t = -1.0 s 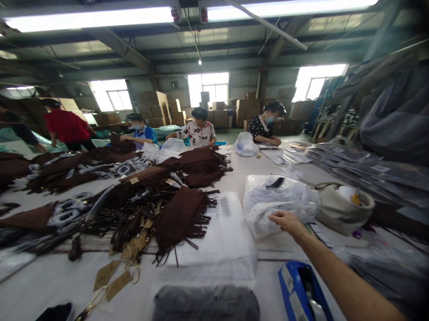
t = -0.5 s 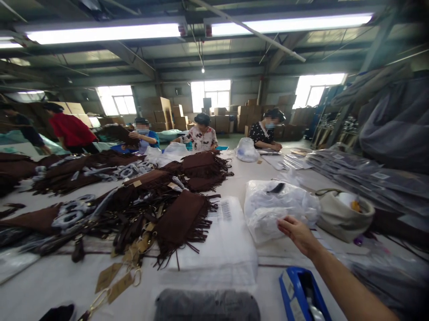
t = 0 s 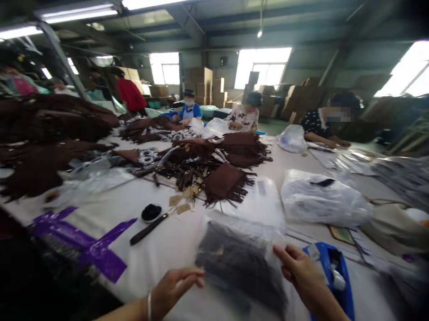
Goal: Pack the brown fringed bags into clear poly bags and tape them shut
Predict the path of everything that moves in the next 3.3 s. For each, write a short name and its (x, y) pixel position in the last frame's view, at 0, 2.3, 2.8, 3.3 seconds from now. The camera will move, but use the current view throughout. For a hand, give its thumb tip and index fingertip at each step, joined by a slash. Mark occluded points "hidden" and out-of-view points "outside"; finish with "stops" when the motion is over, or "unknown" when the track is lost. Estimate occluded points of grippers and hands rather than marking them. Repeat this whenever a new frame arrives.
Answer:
dark bag in clear poly bag: (241, 266) (242, 251) stops
small clear plastic pouch: hidden hidden (223, 273) outside
right hand: (273, 245)/(274, 254) (331, 241)/(325, 239) (272, 305)/(263, 275) outside

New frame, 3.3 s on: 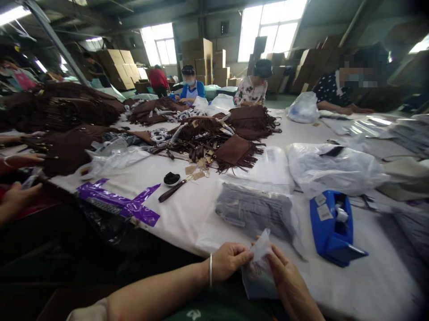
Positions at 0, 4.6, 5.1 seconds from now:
left hand: (254, 254)/(250, 268) (202, 240)/(222, 234) (205, 268)/(224, 241)

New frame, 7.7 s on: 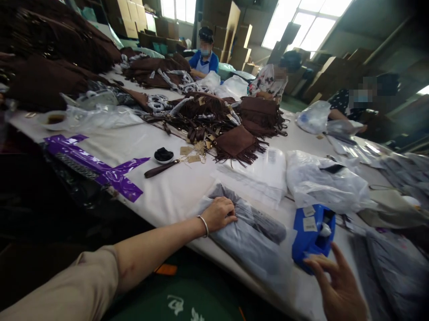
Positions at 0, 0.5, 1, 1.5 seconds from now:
left hand: (237, 221)/(232, 217) (237, 220)/(232, 217) (223, 212)/(221, 209) (219, 208)/(216, 207)
right hand: (312, 261)/(326, 245) (264, 228)/(269, 207) (262, 212)/(260, 214) (222, 206)/(227, 202)

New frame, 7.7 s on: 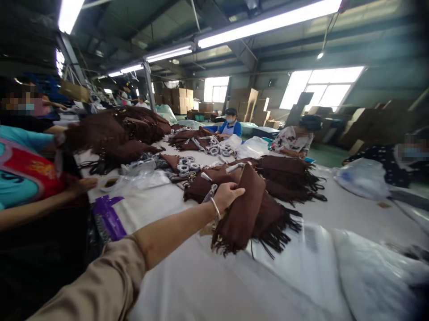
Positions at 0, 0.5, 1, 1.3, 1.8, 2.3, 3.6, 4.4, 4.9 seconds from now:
brown fringed bag with tag: (241, 210) outside outside outside outside outside outside outside outside
left hand: (245, 192)/(244, 193) outside outside outside outside (205, 317)/outside (171, 288)/(172, 293) outside unknown

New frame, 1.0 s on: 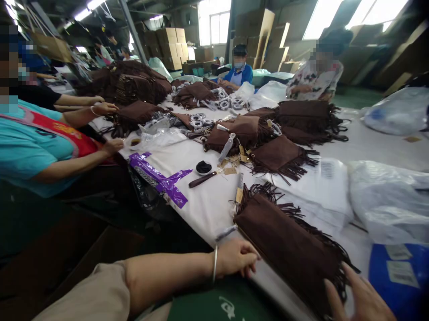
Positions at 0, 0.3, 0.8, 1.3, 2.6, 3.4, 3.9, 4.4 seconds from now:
brown fringed bag with tag: (297, 248) (292, 247) (292, 247) (285, 247) (286, 251) (276, 233) (272, 229) (269, 226)
left hand: (258, 254)/(257, 256) (232, 236)/(231, 237) (231, 223)/(230, 230) (239, 213)/(245, 215) (211, 200)/(211, 205) (206, 233)/(208, 235) unknown

